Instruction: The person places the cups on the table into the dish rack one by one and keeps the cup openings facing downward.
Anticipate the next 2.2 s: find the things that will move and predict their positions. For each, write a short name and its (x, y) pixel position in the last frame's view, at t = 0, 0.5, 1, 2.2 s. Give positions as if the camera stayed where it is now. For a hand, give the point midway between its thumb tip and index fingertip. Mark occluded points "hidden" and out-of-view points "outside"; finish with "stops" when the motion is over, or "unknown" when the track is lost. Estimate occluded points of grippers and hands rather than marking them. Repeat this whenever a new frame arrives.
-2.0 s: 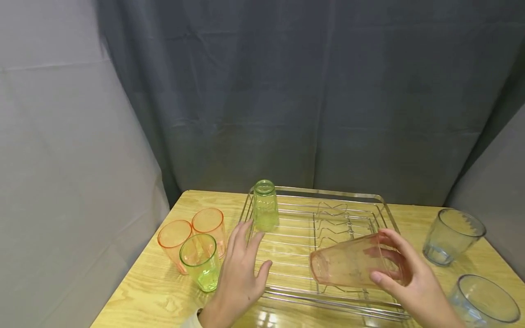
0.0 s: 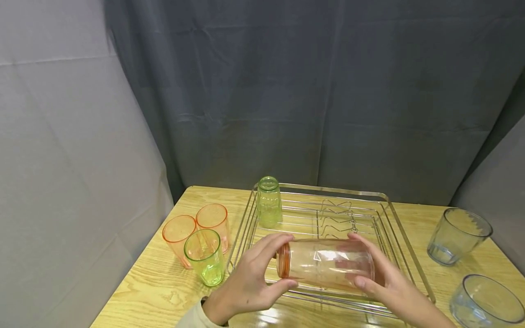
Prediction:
pink translucent cup: (326, 261) (319, 256) (302, 246) hidden
left hand: (304, 257) (300, 251) (286, 244) unknown
right hand: (356, 250) (384, 244) (410, 249) unknown

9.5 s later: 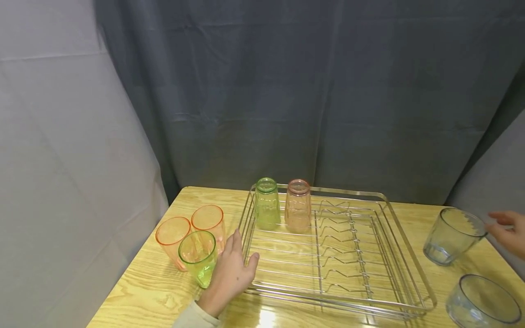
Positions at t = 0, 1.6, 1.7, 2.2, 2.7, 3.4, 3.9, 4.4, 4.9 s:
blue translucent cup: (453, 237) (449, 240) (449, 240) (450, 240) (458, 233) (471, 223) (476, 225) (469, 233) (457, 236)
right hand: (491, 215) (453, 219) stops

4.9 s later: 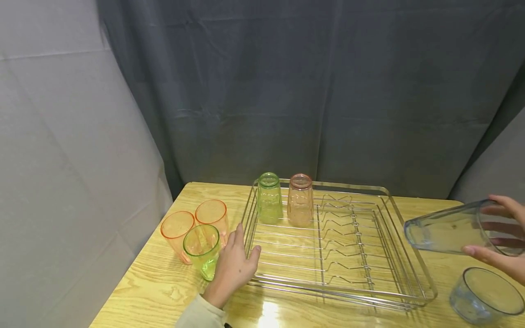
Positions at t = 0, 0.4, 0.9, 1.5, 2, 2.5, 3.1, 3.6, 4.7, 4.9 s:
blue translucent cup: (458, 229) (436, 231) (412, 234) (391, 238) (387, 239) (381, 240) (373, 241) (370, 244) (341, 251) (331, 255)
left hand: (258, 231) (258, 231) (258, 231) (258, 231) (256, 231) (255, 230) (257, 231) (260, 232) (304, 255) (307, 257)
right hand: (476, 215) (455, 220) (432, 224) (413, 229) (409, 229) (403, 231) (396, 231) (394, 234) (364, 241) (356, 244)

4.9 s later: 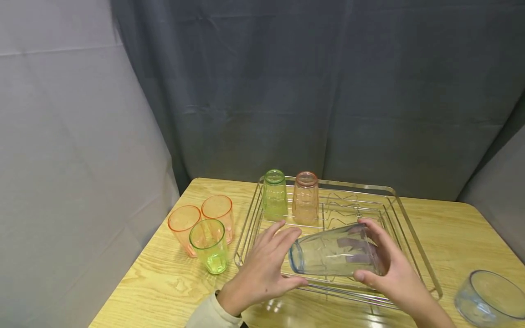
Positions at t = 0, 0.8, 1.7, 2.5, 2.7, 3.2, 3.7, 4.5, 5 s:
blue translucent cup: (335, 252) (326, 255) (317, 255) (280, 232) (277, 234) (276, 238) (277, 225) (277, 212) (273, 214)
left hand: (311, 254) (304, 253) (305, 252) (276, 228) (275, 228) (276, 229) (281, 214) (289, 197) (287, 201)
right hand: (360, 242) (353, 248) (344, 250) (409, 236) (417, 237) (421, 242) stops

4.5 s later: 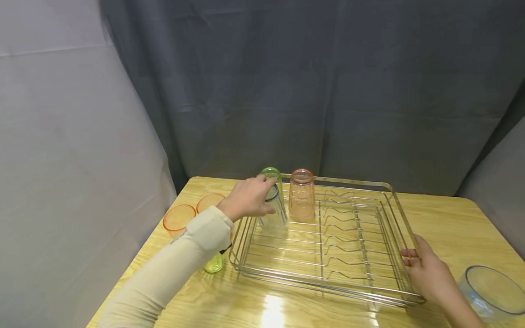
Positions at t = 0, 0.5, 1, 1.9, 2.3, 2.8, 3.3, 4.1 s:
left hand: (284, 195) (283, 199) (282, 198) (281, 194) (270, 199) (261, 223) stops

